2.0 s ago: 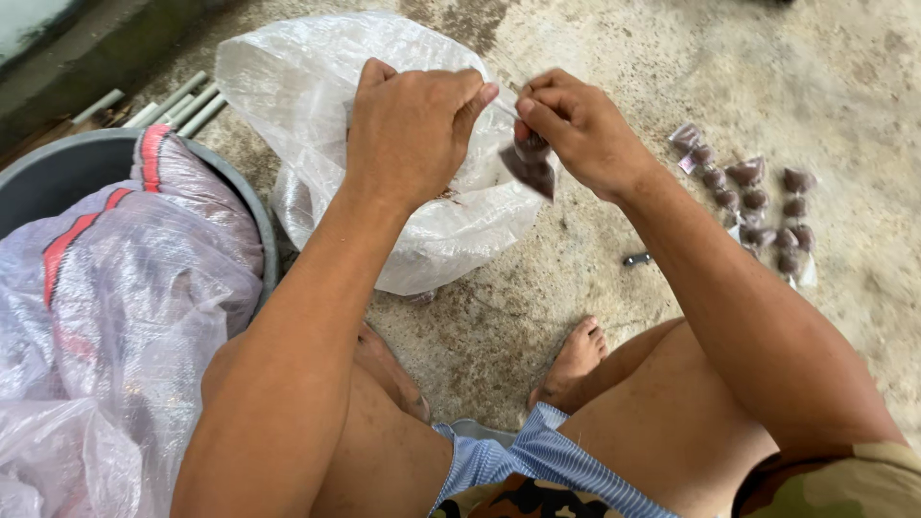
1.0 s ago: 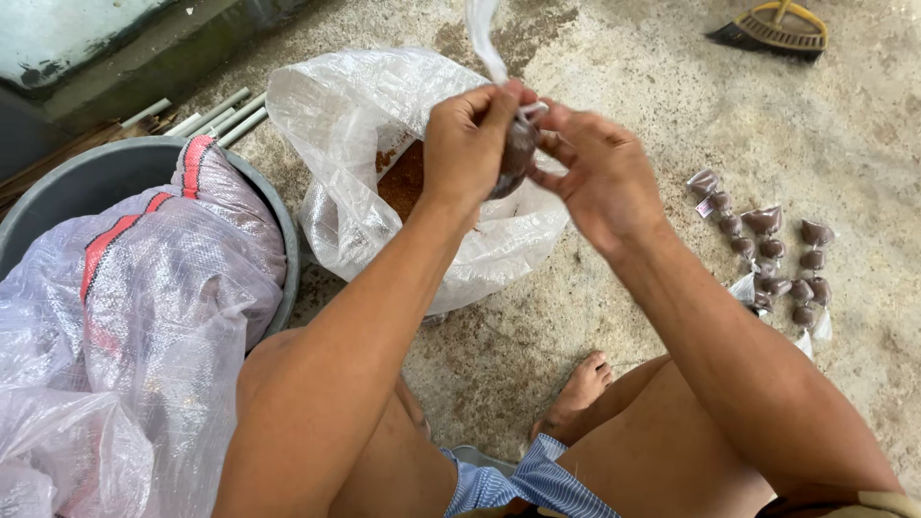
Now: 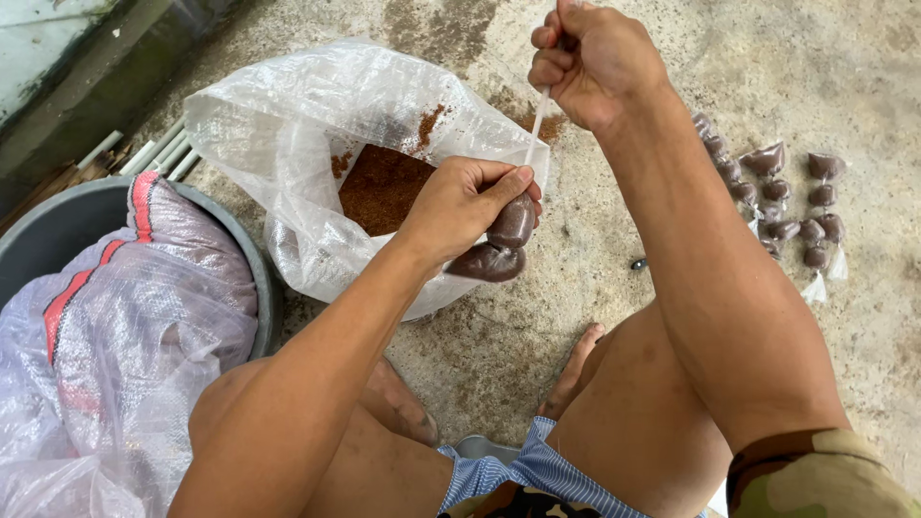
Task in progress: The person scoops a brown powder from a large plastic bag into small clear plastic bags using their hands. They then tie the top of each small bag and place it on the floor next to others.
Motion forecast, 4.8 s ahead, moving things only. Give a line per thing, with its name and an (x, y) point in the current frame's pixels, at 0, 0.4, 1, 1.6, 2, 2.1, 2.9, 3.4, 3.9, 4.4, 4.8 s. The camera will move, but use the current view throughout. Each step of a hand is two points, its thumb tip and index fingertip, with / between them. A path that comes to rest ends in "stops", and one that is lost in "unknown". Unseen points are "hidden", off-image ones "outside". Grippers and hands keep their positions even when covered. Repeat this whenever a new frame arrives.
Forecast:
small clear plastic bag of brown powder: (511, 224) (518, 232) (502, 233) (385, 173) (370, 194) (369, 185) (349, 213) (351, 204) (321, 213) (334, 145) (360, 138)
left hand: (532, 176)/(539, 202) (543, 187)/(546, 216) (509, 214)/(497, 185) (380, 95)/(376, 87) (356, 110)/(343, 122) (316, 118)/(287, 93) (325, 125)/(321, 146) (303, 93)/(295, 109) (291, 109)/(287, 128) (302, 114)/(309, 144) (326, 106)/(334, 125)
right hand: (565, 4)/(558, 21) outside/(582, 7) outside/(527, 28) (428, 58)/(425, 32) (422, 75)/(442, 73) (413, 92)/(436, 85) (387, 175)/(386, 164) (380, 180)/(378, 168) (405, 194)/(413, 191) (364, 63)/(365, 79) outside/(337, 11)

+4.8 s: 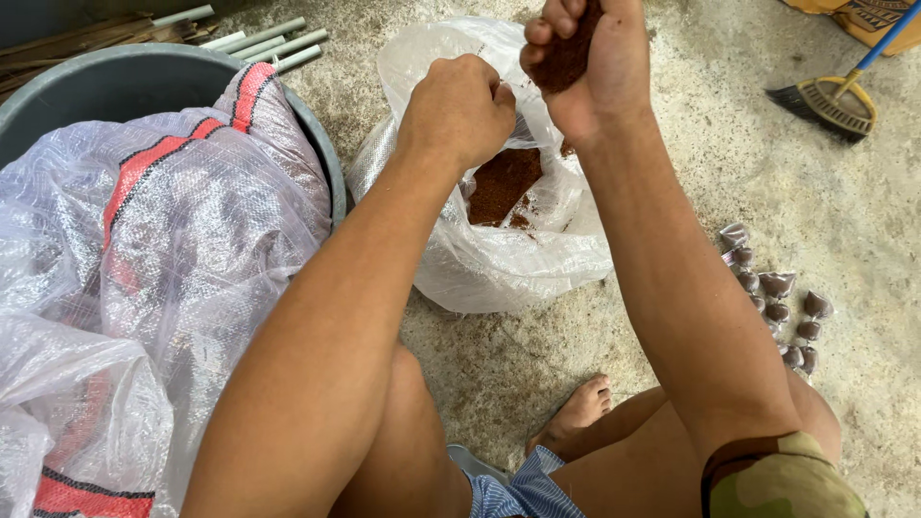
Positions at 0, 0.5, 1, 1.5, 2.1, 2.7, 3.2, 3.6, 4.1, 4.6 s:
small clear plastic bag of brown powder: (515, 135) (524, 113) (523, 119) (511, 150) (514, 138) (516, 165) (519, 148) (533, 130) (528, 154) (535, 156)
left hand: (505, 93)/(494, 112) (507, 95)/(500, 108) (505, 84)/(496, 100) (511, 94)/(502, 112) (547, 72)/(519, 85) (590, 73)/(557, 89) (603, 38)/(553, 53) (604, 61)/(572, 60) (602, 63)/(566, 66) (611, 74)/(584, 63)
right hand: outside/(587, 20) outside/(556, 35) (519, 49)/(526, 52) (549, 84)/(565, 97) (548, 100)/(539, 88) (534, 133)/(520, 128) (540, 130)/(534, 124) (555, 124)/(553, 96) (529, 137)/(524, 138) (535, 131)/(521, 109)

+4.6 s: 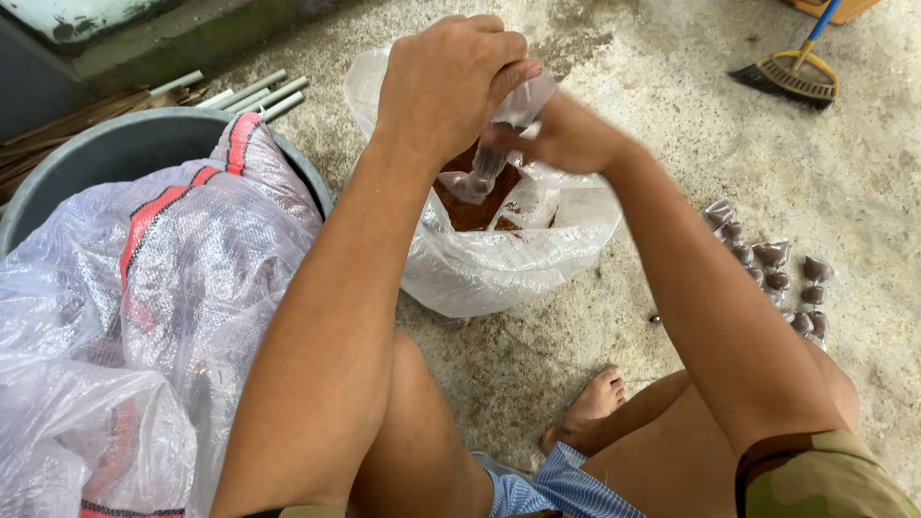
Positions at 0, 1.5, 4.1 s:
small clear plastic bag of brown powder: (492, 151) (479, 142) (469, 188)
left hand: (543, 68)/(520, 63) (487, 2)/(493, 50) (466, 18)/(466, 39)
right hand: (490, 129)/(475, 113) (474, 155)/(466, 156) (474, 133)/(460, 144)

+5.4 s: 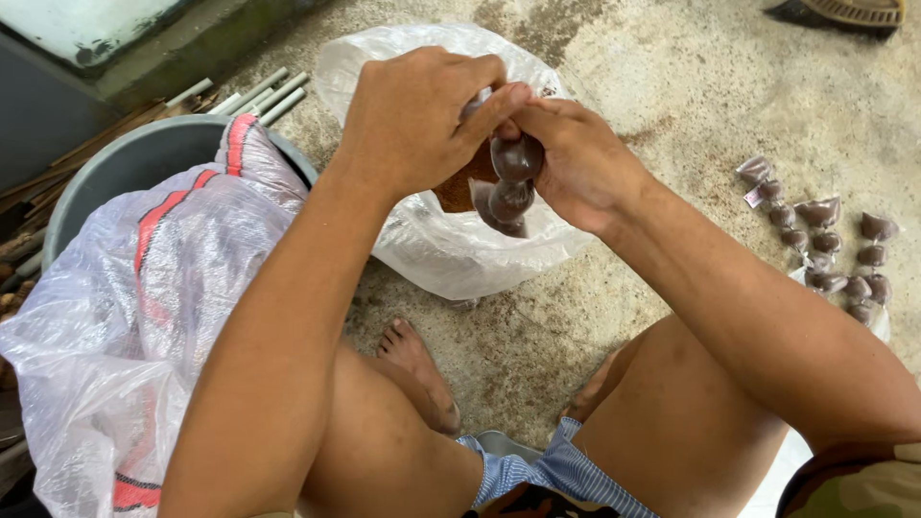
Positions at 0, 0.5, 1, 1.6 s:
small clear plastic bag of brown powder: (514, 170) (535, 181) (585, 155) (572, 139)
left hand: (515, 83)/(481, 101) (515, 71)/(469, 104) (595, 114)/(582, 110) (572, 85)/(567, 106)
right hand: (511, 104)/(511, 144) (525, 110)/(521, 148) (586, 95)/(584, 106) (569, 90)/(564, 99)

